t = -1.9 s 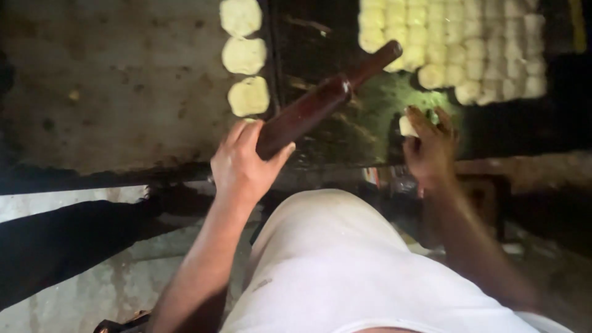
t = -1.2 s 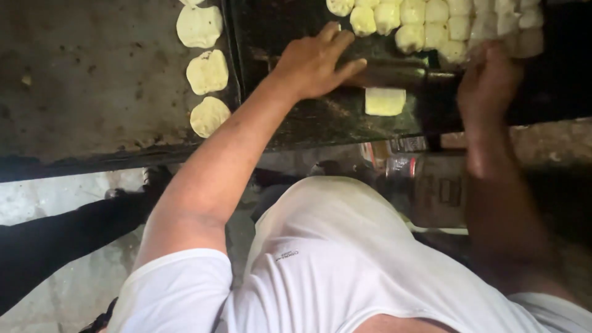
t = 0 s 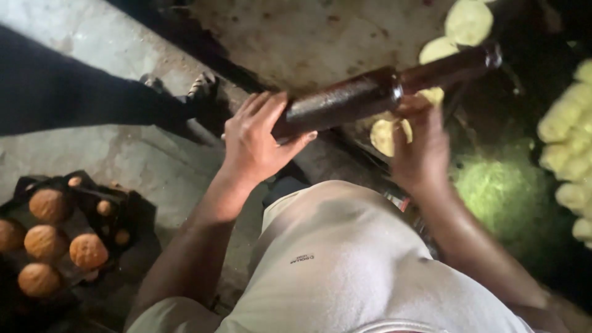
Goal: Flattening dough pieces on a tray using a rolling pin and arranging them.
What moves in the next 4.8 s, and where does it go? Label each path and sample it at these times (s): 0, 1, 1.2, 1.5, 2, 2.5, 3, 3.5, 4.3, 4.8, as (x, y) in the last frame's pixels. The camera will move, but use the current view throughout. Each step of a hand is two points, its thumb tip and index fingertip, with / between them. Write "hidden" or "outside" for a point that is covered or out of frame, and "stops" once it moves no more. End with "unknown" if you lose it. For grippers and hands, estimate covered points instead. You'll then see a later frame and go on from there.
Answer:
dark wooden rolling pin: (340, 104) (332, 100) (378, 107) (464, 139) (517, 213) (499, 229) (404, 184) (340, 153) (404, 143) (516, 177)
pale dough piece: (424, 99) (352, 111) stops
pale dough piece: hidden (578, 188) outside (377, 75) stops
pale dough piece: hidden hidden hidden hidden hidden hidden hidden hidden (578, 174) (523, 224)
left hand: (310, 133)/(289, 99) (312, 128)/(294, 100) (356, 131)/(341, 95) (428, 154)/(435, 119) (504, 210)/(521, 179) (467, 213)/(511, 197) (367, 194)/(373, 158) (313, 169)/(303, 137) (378, 159)/(371, 127) (480, 182)/(500, 150)
right hand: (439, 107)/(422, 104) (559, 199)/(571, 186) (562, 210)/(575, 197) (531, 240)/(564, 220) (586, 253)/(581, 254) (542, 232)/(550, 222) (496, 218)/(502, 197) (401, 97)/(389, 84) (569, 188)/(574, 172) (516, 255)/(533, 235)

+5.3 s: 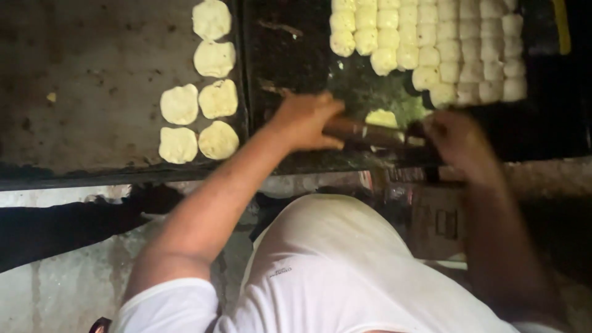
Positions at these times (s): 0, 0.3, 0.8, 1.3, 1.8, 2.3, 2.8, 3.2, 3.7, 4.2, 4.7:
dark wooden rolling pin: (361, 132) (331, 167) (203, 183) (140, 189) (99, 164) (156, 147) (284, 109) (360, 117) (320, 173) (179, 185) (122, 195)
pale dough piece: (381, 123) (375, 134) (382, 147) (147, 71) (167, 72) stops
pale dough piece: hidden hidden hidden hidden hidden (391, 64) (364, 138) (368, 142) (361, 137) (257, 127) (152, 32)
left hand: (339, 138)/(338, 99) (304, 176)/(315, 145) (189, 211)/(165, 180) (136, 220)/(105, 193) (107, 198)/(74, 186) (157, 178)/(121, 161) (271, 133)/(251, 103) (342, 123)/(333, 89) (289, 181)/(307, 148) (165, 210)/(136, 179) (118, 223)/(88, 196)
right hand: (432, 125)/(431, 119) (382, 130)/(383, 116) (392, 142)/(389, 136) (167, 87)/(159, 88) (185, 76)/(171, 65) (397, 80)/(386, 55) (362, 174)/(362, 144) (443, 105)/(440, 103) (374, 131)/(371, 112) (273, 102)/(270, 98) (167, 33)/(160, 12)

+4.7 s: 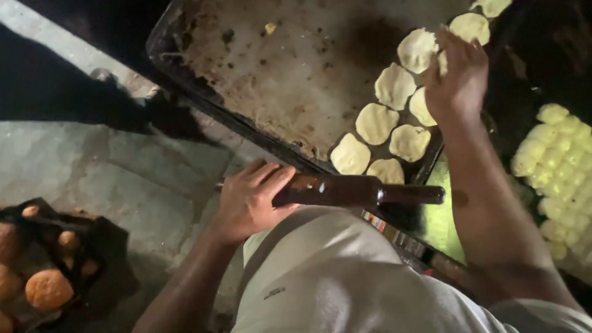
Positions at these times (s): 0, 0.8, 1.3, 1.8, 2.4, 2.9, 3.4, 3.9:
dark wooden rolling pin: (327, 191) (413, 196) (497, 214) (523, 248) (479, 275) (395, 225) (325, 193) (348, 165)
pale dough piece: hidden (527, 164) (522, 260) (512, 269) (505, 254) (488, 237) (430, 6) (422, 15)
left hand: (297, 207)/(294, 171) (377, 211)/(381, 177) (462, 223)/(475, 194) (507, 246)/(508, 216) (443, 261)/(479, 246) (364, 235)/(371, 202) (300, 215)/(291, 180) (323, 181)/(314, 147)
right hand: (430, 62)/(437, 40) (523, 180)/(530, 166) (491, 274)/(521, 254) (576, 272)/(580, 269) (510, 245)/(516, 243) (502, 232)/(500, 220) (431, 38)/(432, 24) (526, 178)/(542, 160)

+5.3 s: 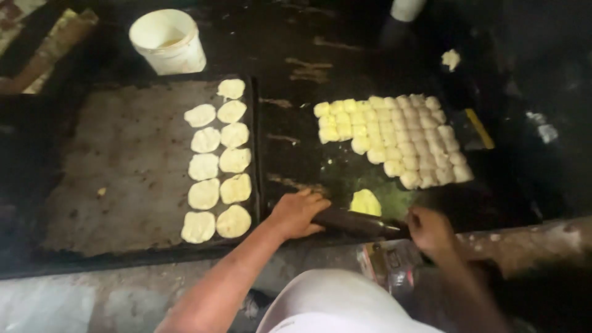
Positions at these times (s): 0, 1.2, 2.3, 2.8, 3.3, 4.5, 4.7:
dark wooden rolling pin: (344, 221) (149, 263) (148, 260) (216, 223) (306, 185) (242, 266) (210, 275)
pale dough piece: (365, 203) (187, 91) (197, 93) stops
pale dough piece: hidden hidden hidden (363, 157) (354, 203) (328, 199) (222, 213)
left hand: (320, 226)/(327, 195) (137, 296)/(118, 273) (143, 288)/(116, 272) (207, 251)/(184, 232) (295, 207)/(283, 180) (220, 295)/(204, 262) (191, 307)/(170, 277)
right hand: (406, 204)/(407, 198) (206, 96)/(197, 88) (251, 112)/(252, 103) (360, 158)/(357, 140) (358, 226)/(358, 205) (327, 191)/(325, 181) (221, 197)/(216, 189)

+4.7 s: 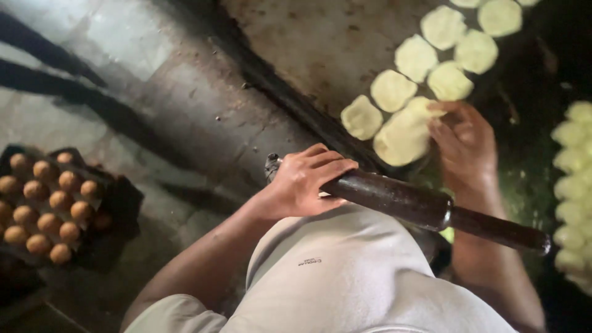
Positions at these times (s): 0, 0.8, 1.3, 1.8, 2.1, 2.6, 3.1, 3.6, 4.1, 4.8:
dark wooden rolling pin: (388, 197) (322, 152) (342, 155) (421, 174) (508, 184) (530, 220) (468, 246) (387, 183) (310, 144) (366, 124)
pale dough piece: (407, 132) (329, 89) stops
pale dough piece: hidden hidden hidden (544, 229) (501, 234) (513, 240) (496, 232) (417, 145) (356, 56) (358, 56)
left hand: (340, 199)/(352, 163) (289, 169)/(284, 133) (317, 169)/(315, 138) (389, 186)/(391, 151) (469, 188)/(491, 158) (528, 204)/(527, 175) (437, 227)/(474, 224) (342, 187)/(350, 149) (279, 161)/(276, 125) (336, 141)/(332, 104)
right hand: (436, 124)/(440, 111) (342, 78)/(333, 73) (510, 143)/(525, 121) (514, 227)/(533, 210) (472, 250)/(497, 233) (591, 265)/(581, 266) (503, 238)/(516, 231) (438, 145)/(442, 130) (363, 77)/(367, 45) (587, 187)/outside

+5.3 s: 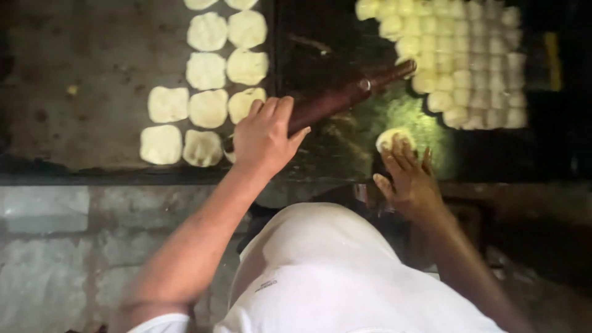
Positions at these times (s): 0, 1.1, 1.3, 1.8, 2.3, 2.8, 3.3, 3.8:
dark wooden rolling pin: (322, 105) (314, 193) (263, 188) (171, 202) (129, 187) (178, 161) (324, 114) (371, 141)
pale dough piece: (395, 142) (398, 143) (384, 124) (161, 66) (167, 67) stops
pale dough piece: hidden hidden hidden hidden hidden (418, 78) (381, 146) (384, 139)
left hand: (305, 130)/(291, 99) (287, 210)/(286, 173) (239, 216)/(219, 181) (164, 232)/(137, 204) (126, 214)/(91, 195) (172, 190)/(139, 170) (305, 142)/(294, 111) (352, 146)/(353, 110)
right hand: (384, 173)/(389, 144) (407, 150)/(411, 138) (403, 111)/(399, 110) (170, 81)/(151, 77) (243, 37)/(234, 13) (407, 69)/(413, 45) (375, 179)/(377, 158) (440, 136)/(438, 135)

